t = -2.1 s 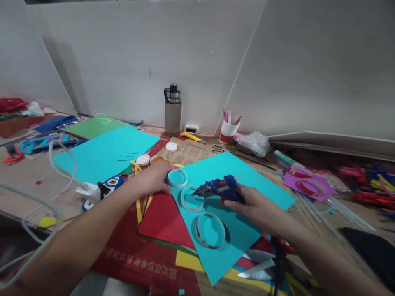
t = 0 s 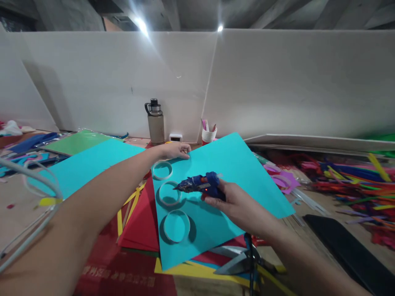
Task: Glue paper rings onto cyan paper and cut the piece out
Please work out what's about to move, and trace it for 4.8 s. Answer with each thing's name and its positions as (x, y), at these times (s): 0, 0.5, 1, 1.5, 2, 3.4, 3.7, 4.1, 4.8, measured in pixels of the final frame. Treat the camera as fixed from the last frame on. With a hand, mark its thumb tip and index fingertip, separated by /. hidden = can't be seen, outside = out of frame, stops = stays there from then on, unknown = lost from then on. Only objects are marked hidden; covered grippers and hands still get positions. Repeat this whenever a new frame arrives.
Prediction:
blue hot glue gun: (204, 184) (202, 176) (199, 176) (190, 178) (190, 179) (186, 179) (183, 179) stops
small paper ring: (162, 171) (170, 169) (165, 171) stops
medium paper ring: (169, 194) (172, 184) (166, 184) stops
large red and white paper ring: (176, 226) (172, 206) (166, 209) stops
left hand: (190, 159)/(189, 156) (181, 149)/(182, 153) (169, 174)/(173, 172) (168, 189)/(170, 171) (164, 189)/(169, 173) stops
right hand: (204, 196)/(198, 187) (200, 185)/(198, 180) (196, 186)/(195, 180) (189, 186)/(187, 180) (190, 187)/(190, 184) (185, 186)/(185, 181) (184, 187)/(185, 182) stops

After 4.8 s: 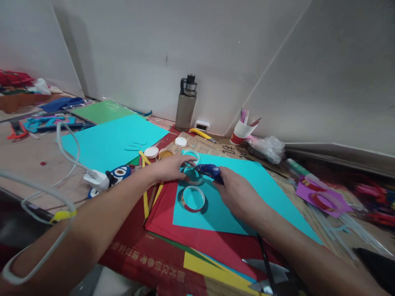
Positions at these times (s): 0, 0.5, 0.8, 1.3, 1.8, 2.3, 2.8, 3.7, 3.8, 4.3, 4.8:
left hand: (189, 179)/(198, 160) (190, 178)/(198, 167) (190, 178)/(199, 168) (191, 179)/(198, 168) (191, 180)/(198, 168) (191, 180)/(198, 168) (190, 180)/(198, 168) (191, 180)/(195, 167) stops
right hand: (215, 180)/(214, 177) (216, 180)/(214, 174) (217, 181)/(216, 175) (218, 181)/(217, 178) (221, 184)/(220, 183) (220, 182)/(219, 181) (213, 181)/(213, 177) (213, 181)/(212, 177) (211, 181)/(210, 177) (210, 180)/(208, 176) (215, 181)/(212, 178)

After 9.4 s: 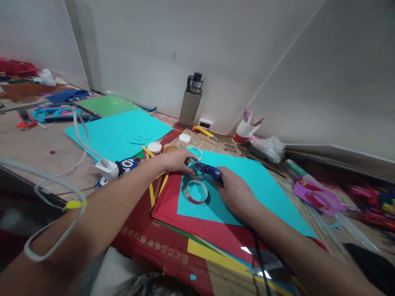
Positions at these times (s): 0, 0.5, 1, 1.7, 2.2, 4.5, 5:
blue hot glue gun: (210, 173) (212, 171) (218, 168) (220, 169) (224, 167) (336, 96) (292, 135)
cyan paper sheet: (236, 192) (236, 192) (236, 192) (236, 192) (239, 191) hidden (255, 219)
medium paper ring: (196, 169) (195, 169) (196, 169) (196, 169) (196, 168) hidden (223, 147)
large red and white paper ring: (196, 192) (196, 192) (196, 192) (196, 192) (196, 189) hidden (198, 156)
left hand: (194, 175)/(198, 161) (193, 174)/(195, 157) (191, 174)/(195, 160) (184, 166)/(185, 160) (187, 154)/(186, 158) unknown
right hand: (216, 179)/(213, 176) (214, 178)/(213, 175) (218, 176)/(218, 170) (220, 176)/(219, 171) (224, 175)/(221, 168) (319, 124)/(306, 100) (285, 154)/(274, 141)

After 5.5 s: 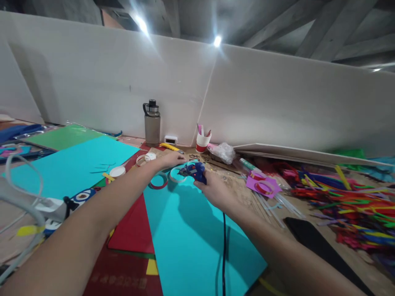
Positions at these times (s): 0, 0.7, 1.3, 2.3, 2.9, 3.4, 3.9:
blue hot glue gun: (195, 171) (194, 172) (194, 176) (194, 175) (192, 174) (188, 174) (191, 175)
cyan paper sheet: (201, 230) (197, 240) stops
left hand: (187, 162)/(186, 162) (174, 175)/(175, 166) (178, 183)/(177, 167) (174, 179)/(176, 168) stops

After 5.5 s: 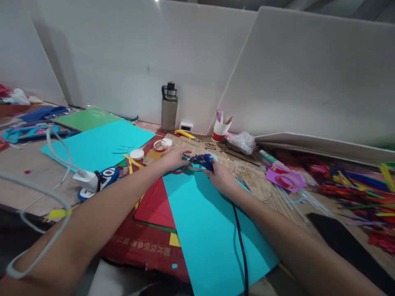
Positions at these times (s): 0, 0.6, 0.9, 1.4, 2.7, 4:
left hand: (189, 165)/(193, 152) (190, 165)/(193, 152) (191, 166)/(193, 153) (190, 161)/(192, 152) (188, 161)/(190, 152) (187, 157)/(183, 158)

